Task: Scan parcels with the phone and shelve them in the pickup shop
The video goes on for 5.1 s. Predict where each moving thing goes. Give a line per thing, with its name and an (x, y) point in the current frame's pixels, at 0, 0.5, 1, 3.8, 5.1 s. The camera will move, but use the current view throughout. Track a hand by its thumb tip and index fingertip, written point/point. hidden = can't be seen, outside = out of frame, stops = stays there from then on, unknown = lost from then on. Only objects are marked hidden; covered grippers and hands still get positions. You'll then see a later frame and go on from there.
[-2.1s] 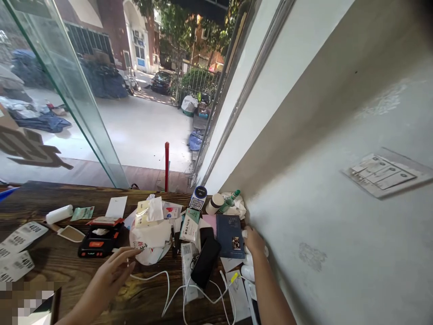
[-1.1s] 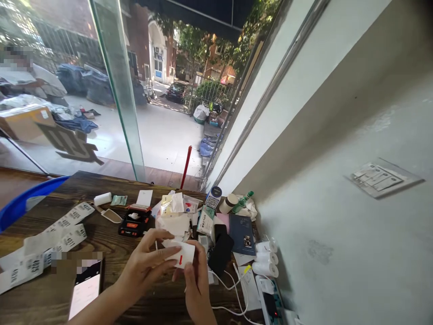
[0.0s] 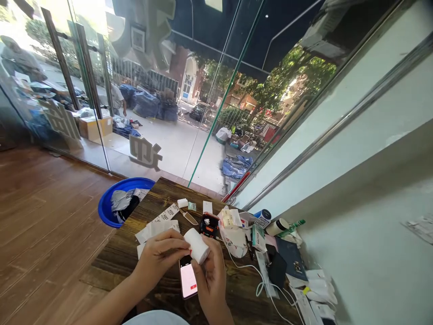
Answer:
white label paper roll: (196, 246) (203, 234) (209, 233) hidden (179, 235)
left hand: (189, 250)/(192, 249) (195, 234)/(197, 234) (202, 237)/(205, 236) unknown
right hand: (197, 260)/(203, 239) (203, 245)/(208, 229) (210, 242)/(213, 228) unknown

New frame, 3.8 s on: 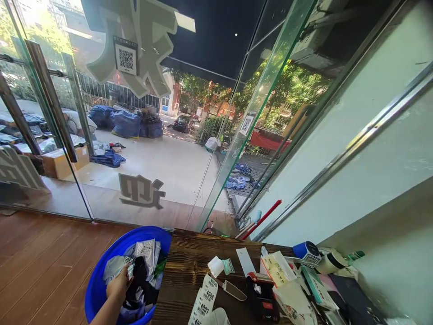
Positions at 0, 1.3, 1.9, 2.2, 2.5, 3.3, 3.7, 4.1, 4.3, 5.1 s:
white label paper roll: hidden outside outside outside (295, 320) (262, 285) (257, 286) stops

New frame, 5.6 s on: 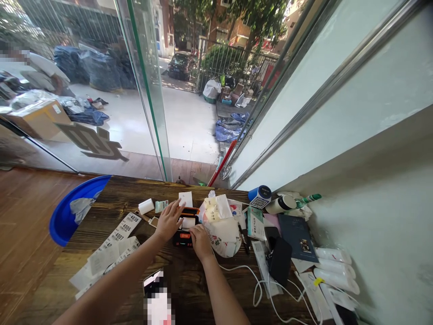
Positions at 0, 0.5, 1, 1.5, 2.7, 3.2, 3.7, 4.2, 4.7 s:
left hand: (181, 216)/(186, 205) (173, 232)/(183, 225) (170, 233)/(176, 216) (168, 246)/(172, 246) (183, 223)/(187, 219) (185, 226)/(191, 221) (184, 223)/(190, 217) (176, 230)/(186, 224) (177, 239)/(187, 231)
right hand: (190, 230)/(187, 232) (192, 234)/(192, 225) (198, 242)/(200, 229) (197, 259)/(197, 249) (195, 230)/(197, 229) (195, 231)/(194, 233) (195, 233)/(194, 233) (197, 235)/(201, 227) (198, 237)/(196, 227)

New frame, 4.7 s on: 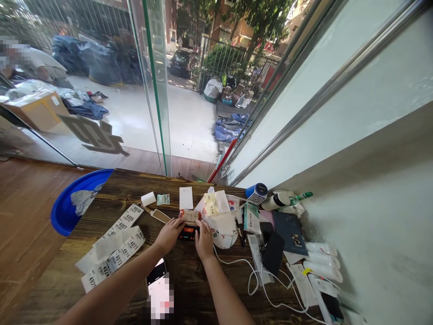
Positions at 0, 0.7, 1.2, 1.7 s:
smartphone with lit screen: (159, 288) (162, 285) (164, 295) (205, 313)
long strip of numbered labels: (112, 248) (124, 245) (128, 269) (162, 251)
left hand: (178, 231)/(188, 224) (116, 263)/(101, 241) (109, 278)/(122, 274) (156, 255)/(164, 239)
right hand: (198, 229)/(197, 220) (157, 308)/(176, 272) (158, 310)/(172, 291) (193, 315)/(205, 301)

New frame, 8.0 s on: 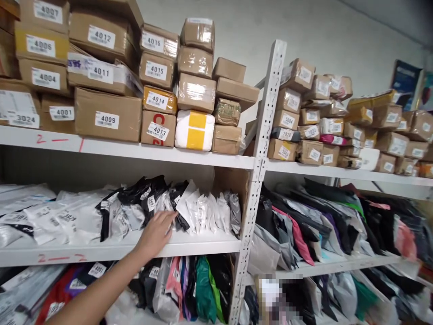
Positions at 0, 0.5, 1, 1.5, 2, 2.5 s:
smartphone with lit screen: hidden hidden (205, 224) (193, 224) (205, 226) (201, 224)
left hand: (169, 227)/(178, 215) (181, 211)/(183, 201) (194, 199)/(202, 199) (188, 200)/(191, 196) (183, 195)/(186, 187) unknown

